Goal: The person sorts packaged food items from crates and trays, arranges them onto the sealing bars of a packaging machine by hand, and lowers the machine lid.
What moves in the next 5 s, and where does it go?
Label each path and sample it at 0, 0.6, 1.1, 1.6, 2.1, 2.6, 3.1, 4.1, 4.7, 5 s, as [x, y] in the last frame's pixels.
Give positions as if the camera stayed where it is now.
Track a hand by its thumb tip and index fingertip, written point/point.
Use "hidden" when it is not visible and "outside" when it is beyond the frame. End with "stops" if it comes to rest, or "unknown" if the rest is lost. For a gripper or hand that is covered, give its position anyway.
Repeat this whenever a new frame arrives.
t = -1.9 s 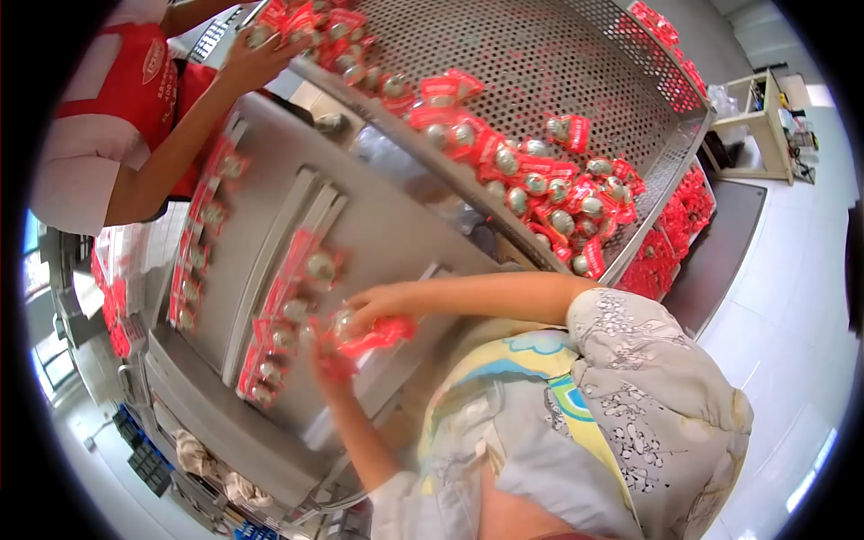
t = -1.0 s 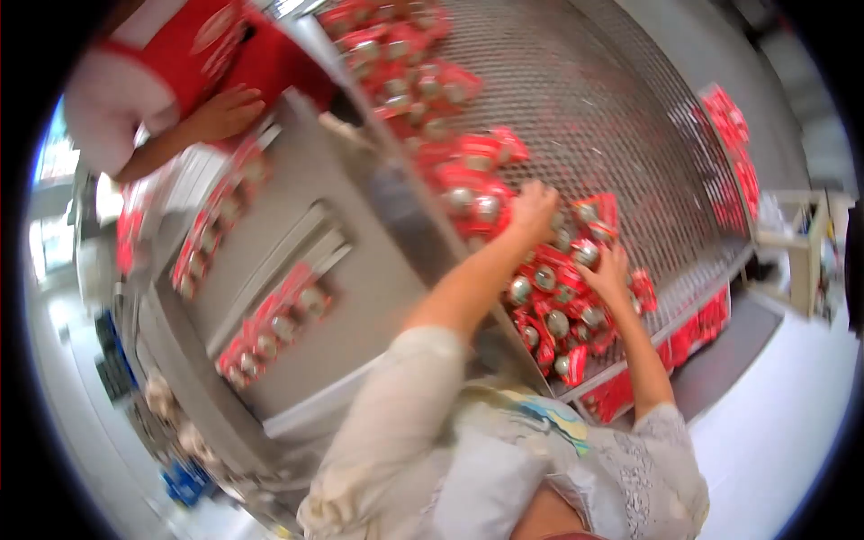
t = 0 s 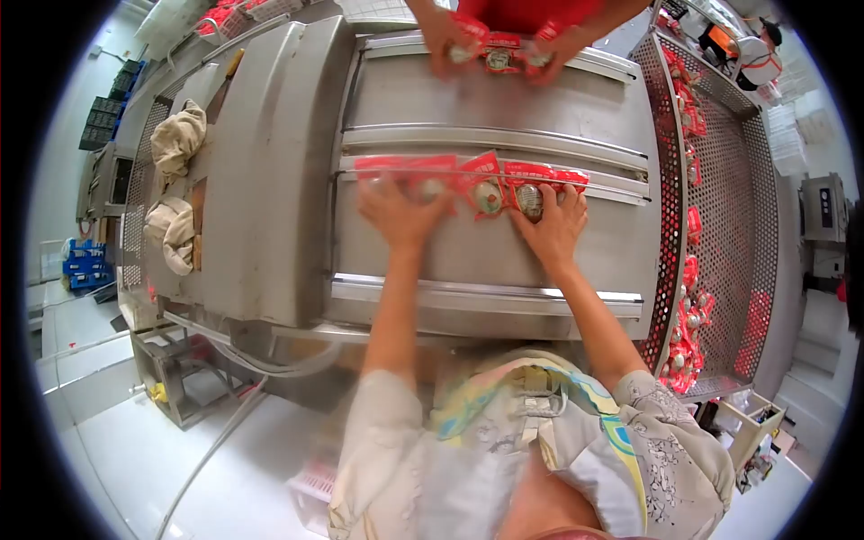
batch of sealed red egg packets: [473, 186] [490, 201] [595, 232] [700, 294] [697, 288] [701, 312] [701, 312] hidden hidden hidden
left hand: [443, 192]/[381, 169] [446, 212]/[444, 201] [591, 247]/[585, 216] [691, 302]/[686, 276] [679, 310]/[678, 277] [651, 369]/[668, 341] [509, 379]/[504, 373] [431, 470]/[449, 479] [341, 496]/[356, 507] [347, 482]/[365, 494]
right hand: [517, 214]/[544, 188] [538, 194]/[508, 196] [629, 255]/[612, 233] [699, 306]/[701, 307] [684, 316]/[702, 306] [690, 314]/[710, 305] [508, 396]/[512, 387] [395, 505]/[400, 508] [311, 477]/[327, 495] [327, 471]/[339, 488]

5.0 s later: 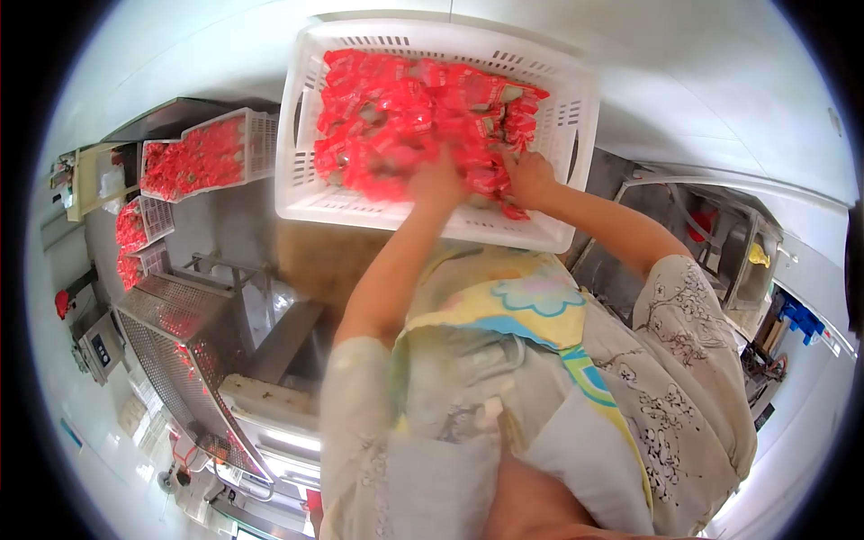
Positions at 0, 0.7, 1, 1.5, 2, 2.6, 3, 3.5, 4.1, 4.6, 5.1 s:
handful of unsealed red egg packets: hidden hidden hidden [451, 170] [366, 172] [229, 352] [265, 464] [313, 488] [321, 487] [327, 473] [324, 478]
handful of unsealed red egg packets: hidden hidden hidden [495, 130] [507, 145] [293, 173] [235, 413] [292, 465] [293, 471] [294, 462] [292, 459]
left hand: [470, 192]/[445, 149] [485, 205]/[478, 169] [494, 187]/[484, 170] [450, 173]/[452, 162] [372, 169]/[356, 162] [241, 349]/[236, 345] [273, 462]/[266, 461] [312, 482]/[315, 480] [320, 481]/[345, 486] [342, 470]/[349, 470] [363, 496]/[367, 492]
right hand: [510, 200]/[501, 148] [508, 186]/[503, 161] [504, 157]/[501, 141] [491, 150]/[479, 115] [499, 130]/[504, 122] [276, 207]/[281, 202] [230, 426]/[225, 429] [281, 466]/[284, 471] [296, 477]/[292, 485] [289, 469]/[287, 471] [272, 485]/[271, 475]

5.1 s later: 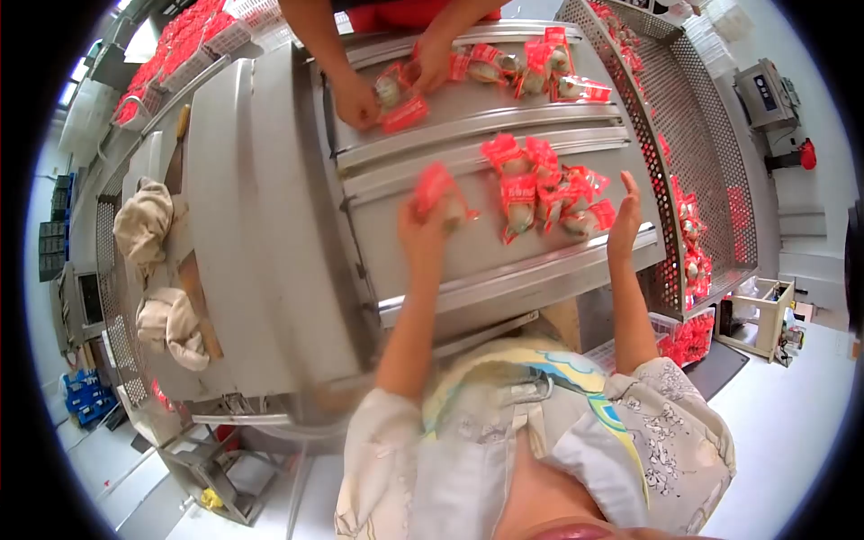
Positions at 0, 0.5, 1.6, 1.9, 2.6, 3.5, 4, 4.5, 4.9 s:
red and clear egg packet: [440, 197] [440, 217] [437, 227] [431, 227] [411, 225] [397, 202] stops
red and clear egg packet: [518, 208] [518, 208] [518, 208] [518, 208] [518, 208] [518, 208] [518, 208] [490, 165] [459, 193]
left hand: [438, 197]/[430, 191] [450, 217]/[441, 204] [437, 245]/[421, 224] [429, 234]/[425, 228] [379, 221]/[391, 227] [373, 207]/[358, 208] [449, 187]/[437, 176] [477, 167]/[475, 165] [442, 189]/[443, 189]
right hand: [635, 198]/[626, 176] [626, 214]/[632, 202] [438, 246]/[439, 230] [443, 221]/[440, 210] [419, 207]/[426, 214] [402, 171]/[412, 162] [458, 216]/[458, 208] [508, 203]/[511, 188] [473, 177]/[469, 182]

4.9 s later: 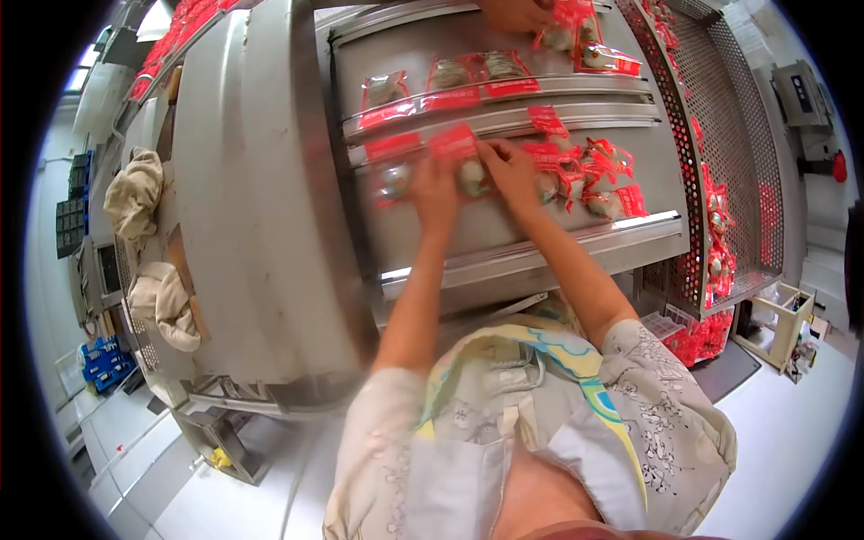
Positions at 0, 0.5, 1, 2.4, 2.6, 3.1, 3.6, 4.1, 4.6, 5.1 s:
red and clear egg packet: hidden [547, 170] [547, 170] [529, 172] [525, 182] [516, 237] [490, 260] [473, 259] [457, 247] [424, 233]
left hand: [444, 157]/[446, 157] [444, 176]/[449, 180] [450, 175]/[454, 174] [520, 204]/[523, 216] [508, 194]/[530, 214] [485, 225]/[491, 228] [475, 257]/[476, 264] [459, 268]/[464, 264] [452, 269]/[448, 265] [405, 261]/[397, 252]
right hand: [478, 145]/[475, 150] [479, 142]/[486, 154] [482, 139]/[486, 153] [525, 160]/[529, 150] [525, 168]/[530, 161] [549, 239]/[554, 255] [509, 256]/[516, 262] [494, 256]/[495, 260] [477, 255]/[487, 254] [447, 249]/[461, 245]

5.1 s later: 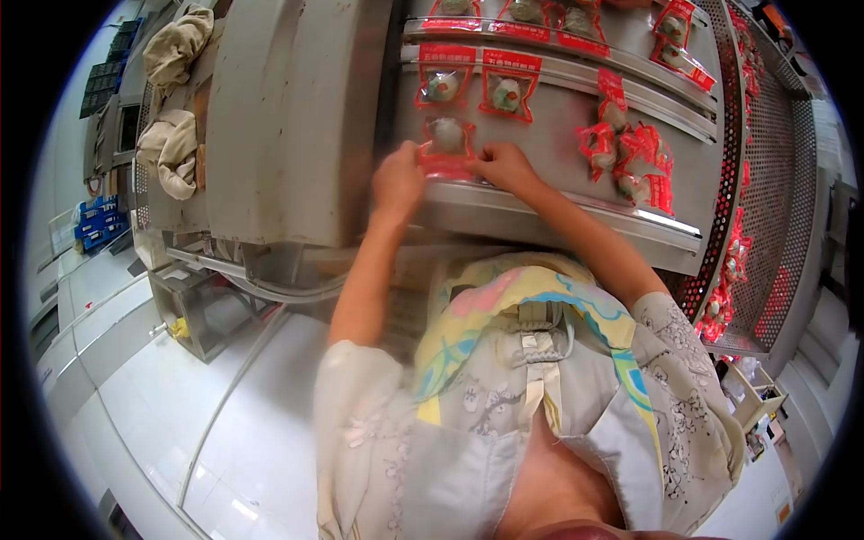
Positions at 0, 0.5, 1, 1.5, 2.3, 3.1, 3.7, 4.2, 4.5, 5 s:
red and clear egg packet: [447, 147] [451, 148] [453, 155] [441, 155] [433, 158] stops
red and clear egg packet: [598, 148] [598, 148] [598, 148] [598, 148] [582, 159] [535, 186] [508, 147] [505, 155] [504, 162] [498, 167]
left hand: [419, 163]/[414, 152] [417, 164]/[413, 151] [418, 167]/[413, 156] [428, 191]/[430, 185] [469, 196]/[462, 184] [519, 196]/[515, 183] [480, 166]/[488, 135] [476, 165]/[477, 139] [480, 173]/[473, 154] [482, 198]/[487, 197]
right hand: [464, 166]/[479, 169] [471, 175]/[487, 173] [467, 166]/[478, 172] [454, 162]/[464, 161] [583, 168]/[588, 158] [546, 194]/[540, 213] [517, 177]/[528, 176] [523, 170]/[533, 174] [523, 176]/[534, 175] [613, 148]/[626, 148]

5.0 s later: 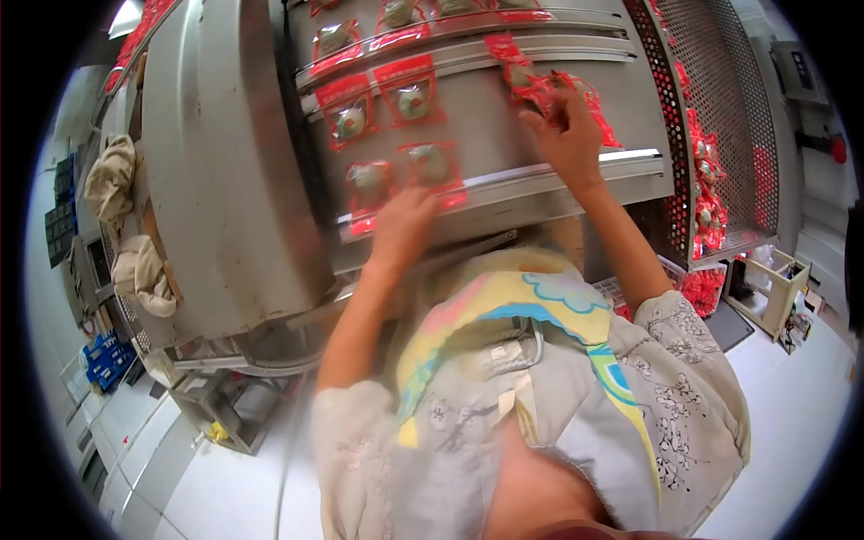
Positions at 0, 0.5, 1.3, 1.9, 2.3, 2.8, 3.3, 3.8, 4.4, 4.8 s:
red and clear egg packet: [547, 99] [521, 148] [503, 150] [491, 145] [496, 150] [502, 154] [506, 165] stops
red and clear egg packet: [513, 66] [513, 66] [513, 66] [513, 66] [513, 66] [513, 66] [513, 66] [517, 68] [505, 71] [486, 89]
red and clear egg packet: [573, 92] [573, 92] [573, 92] [573, 92] [573, 92] [573, 92] [574, 101] [564, 136] [564, 136] hidden
left hand: [427, 212]/[430, 208] [497, 136]/[489, 138] [499, 162]/[488, 148] [480, 174]/[467, 131] [468, 166]/[457, 138] [498, 186]/[501, 162] [514, 163]/[516, 145] [506, 67]/[499, 68] [493, 64]/[490, 60] [461, 81]/[470, 93]
right hand: [525, 109]/[540, 103] [539, 161]/[539, 158] [539, 150]/[539, 160] [522, 162]/[535, 158] [523, 162]/[531, 156] [521, 158]/[529, 156] [575, 98]/[581, 83] [538, 69]/[536, 65] [511, 55]/[513, 63] [500, 77]/[505, 88]

